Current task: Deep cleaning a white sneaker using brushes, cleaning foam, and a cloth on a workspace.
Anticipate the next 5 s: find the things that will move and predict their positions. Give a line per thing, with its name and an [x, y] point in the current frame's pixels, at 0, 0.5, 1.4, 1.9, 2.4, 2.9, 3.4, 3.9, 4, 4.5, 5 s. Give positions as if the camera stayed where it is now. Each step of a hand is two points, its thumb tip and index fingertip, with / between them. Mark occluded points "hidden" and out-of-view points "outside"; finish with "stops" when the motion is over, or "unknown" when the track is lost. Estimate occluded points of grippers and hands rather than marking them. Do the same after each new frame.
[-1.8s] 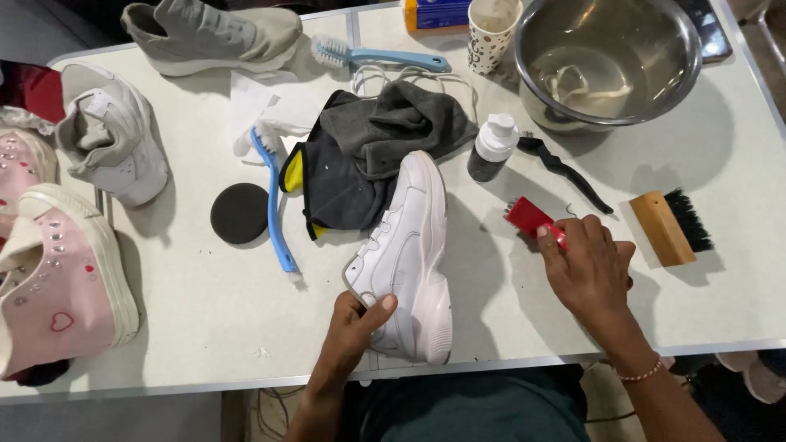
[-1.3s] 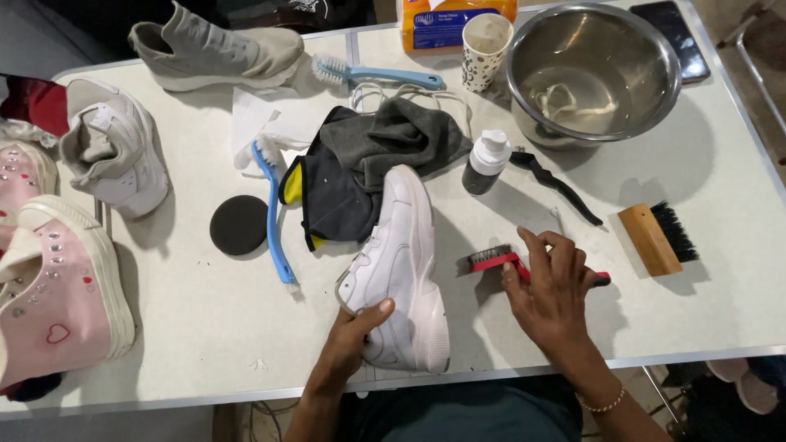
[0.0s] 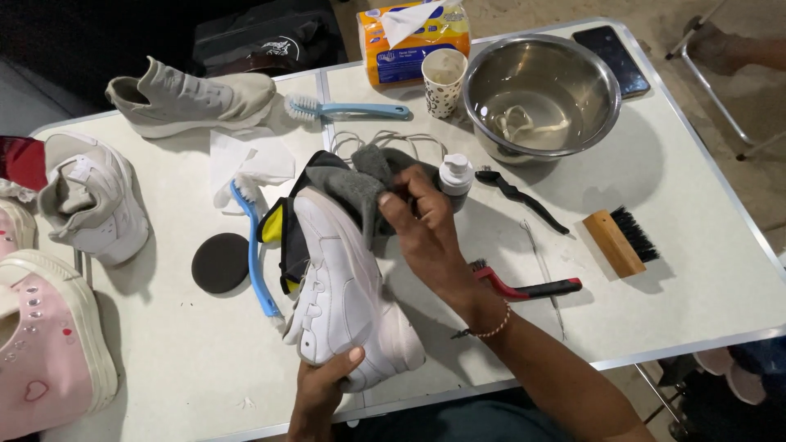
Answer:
white sneaker with pale pink sole: [346, 295] [371, 297] [372, 286] [371, 281] [374, 283] [379, 281] [381, 277] [370, 274] [370, 273] [339, 260] [339, 258]
dark gray cloth: [366, 190] [358, 184] [384, 213] [414, 251] [396, 226] [427, 254] [419, 247] [423, 271] [424, 273] [435, 280] [419, 264]
left hand: [360, 348]/[332, 297] [372, 325]/[353, 276] [368, 304]/[356, 265] [367, 303]/[357, 264] [374, 304]/[370, 271] [374, 305]/[366, 268] [379, 293]/[365, 256] [383, 300]/[369, 259] [382, 298]/[368, 255] [352, 283]/[324, 251] [349, 278]/[337, 259]
right hand: [383, 196]/[391, 203] [346, 200]/[358, 160] [382, 229]/[379, 208] [408, 285]/[404, 271] [393, 233]/[388, 219] [426, 289]/[424, 294] [413, 275]/[404, 273] [431, 346]/[422, 339] [425, 331]/[414, 321] [471, 277]/[447, 264] [410, 319]/[409, 304]

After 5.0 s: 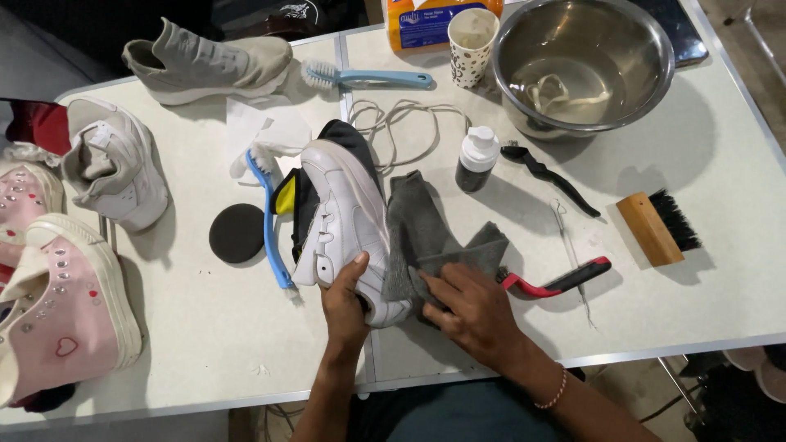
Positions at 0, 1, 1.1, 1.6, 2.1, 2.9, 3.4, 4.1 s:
white sneaker with pale pink sole: [352, 233] [328, 231] [324, 231] [376, 258] [393, 284] [390, 301] [395, 275] [375, 245]
dark gray cloth: [436, 243] [436, 253] [433, 255] [424, 235] [423, 184] [435, 216] [453, 232] [487, 214]
left hand: [362, 254]/[351, 233] [329, 248]/[318, 221] [317, 253]/[310, 225] [377, 297]/[365, 245] [395, 309]/[395, 265] [388, 321]/[398, 291] [392, 287]/[403, 270] [410, 318]/[405, 311]
right hand: [424, 300]/[423, 284] [438, 308]/[432, 288] [443, 307]/[433, 292] [422, 230]/[408, 216] [424, 167]/[408, 155] [431, 211]/[420, 189] [432, 254]/[422, 244] [553, 314]/[545, 285]

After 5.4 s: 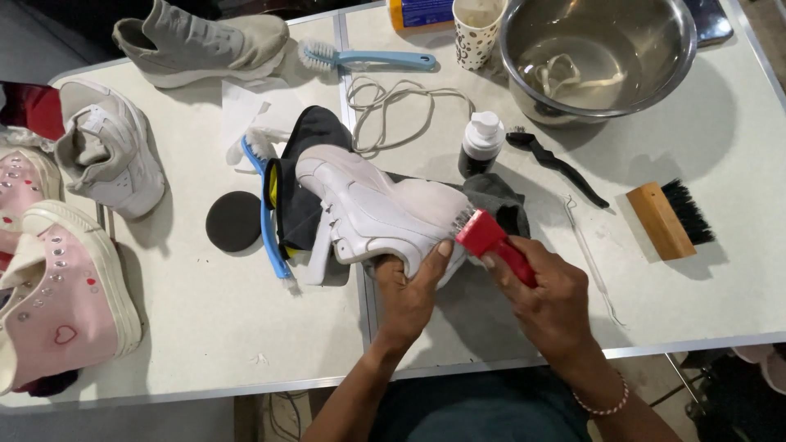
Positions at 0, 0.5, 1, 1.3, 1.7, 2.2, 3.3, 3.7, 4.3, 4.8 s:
white sneaker with pale pink sole: [381, 215] [372, 212] [371, 214] [366, 215] [365, 218] [368, 217] [366, 222] [362, 208] [344, 127] [340, 133]
red and black wire brush: [506, 252] [502, 253] [505, 250] [499, 256] [497, 259] [497, 253] [498, 250] [499, 220] [459, 135] [449, 170]
left hand: [451, 244]/[452, 233] [425, 234]/[420, 221] [430, 235]/[436, 236] [414, 235]/[420, 229] [419, 243]/[422, 246] [410, 243]/[416, 226] [426, 244]/[421, 225] [417, 228]/[410, 207] [391, 124]/[383, 118] [403, 144]/[393, 139]
right hand: [487, 259]/[501, 243] [486, 257]/[496, 246] [488, 262]/[498, 239] [483, 268]/[494, 249] [482, 271]/[490, 247] [481, 261]/[488, 244] [489, 251]/[493, 251] [487, 215]/[497, 224] [457, 128]/[465, 152] [435, 171]/[455, 179]

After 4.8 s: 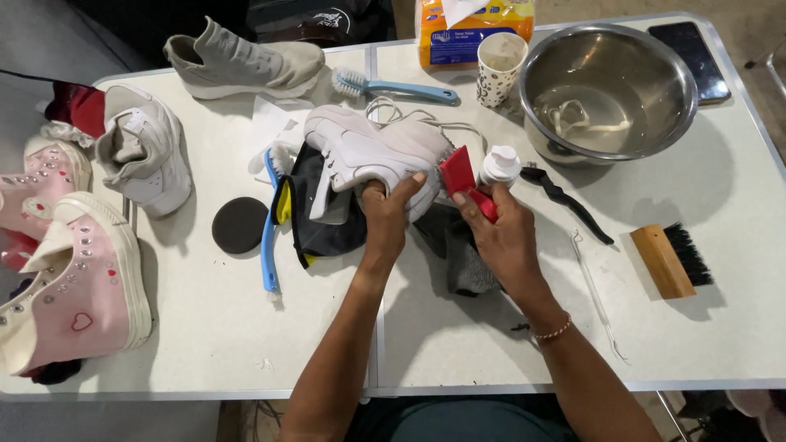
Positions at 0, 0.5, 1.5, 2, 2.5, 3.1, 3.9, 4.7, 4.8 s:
white sneaker with pale pink sole: [375, 153] [369, 155] [367, 164] [359, 164] [353, 168] [351, 164] [351, 164] [354, 167] [357, 165]
red and black wire brush: [474, 194] [475, 190] [479, 195] [466, 202] [467, 196] [458, 202] [454, 201] [460, 202] [464, 197]
left hand: [431, 168]/[421, 163] [424, 177]/[415, 171] [433, 185]/[423, 187] [413, 179]/[410, 181] [393, 179]/[402, 179] [385, 174]/[386, 166] [383, 176]/[385, 165] [387, 178]/[387, 168] [392, 180]/[392, 169]
right hand: [458, 195]/[474, 204] [459, 186]/[471, 196] [465, 195]/[476, 197] [453, 204]/[465, 213] [451, 197]/[464, 205] [440, 204]/[459, 205] [439, 205]/[462, 228] [446, 203]/[468, 232] [446, 202]/[468, 229]

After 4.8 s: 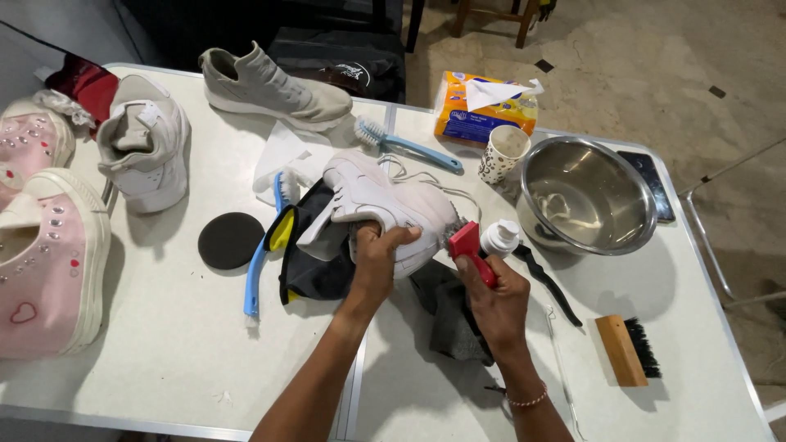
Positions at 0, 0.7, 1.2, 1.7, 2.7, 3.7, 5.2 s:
red and black wire brush: [475, 258] [471, 265] [478, 262] [474, 261] [473, 264] [484, 286] [473, 270]
left hand: [417, 229]/[416, 219] [404, 227]/[397, 227] [426, 227]/[416, 224] [407, 227]/[401, 223] [403, 226]/[399, 226] [400, 226]/[398, 224] [411, 231]/[406, 231]
right hand: [459, 259]/[473, 288] [457, 260]/[478, 291] [465, 257]/[479, 291] [463, 259]/[477, 290] [461, 258]/[470, 289] [470, 292]/[491, 309] [465, 263]/[475, 297]

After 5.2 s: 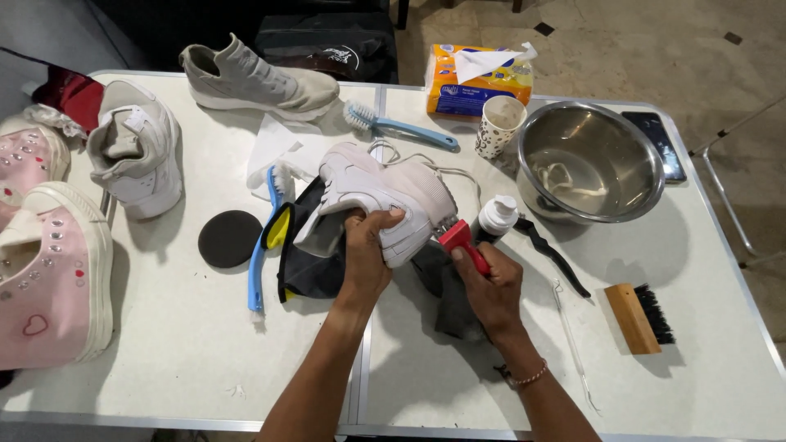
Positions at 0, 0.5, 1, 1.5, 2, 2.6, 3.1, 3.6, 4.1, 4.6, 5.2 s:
left hand: [401, 215]/[396, 216] [378, 212]/[376, 214] [402, 218]/[400, 223] [407, 214]/[407, 214] [386, 206]/[385, 213] [382, 204]/[383, 217] [379, 199]/[375, 208] [381, 201]/[380, 209] [389, 212]/[387, 223] [385, 204]/[383, 217] [384, 211]/[379, 222]
right hand: [459, 244]/[472, 277] [460, 249]/[472, 279] [465, 249]/[472, 275] [463, 248]/[474, 276] [454, 248]/[468, 273] [452, 238]/[457, 263] [457, 235]/[458, 262] [450, 238]/[453, 267] [466, 240]/[464, 276] [466, 233]/[464, 269] [476, 237]/[471, 270]

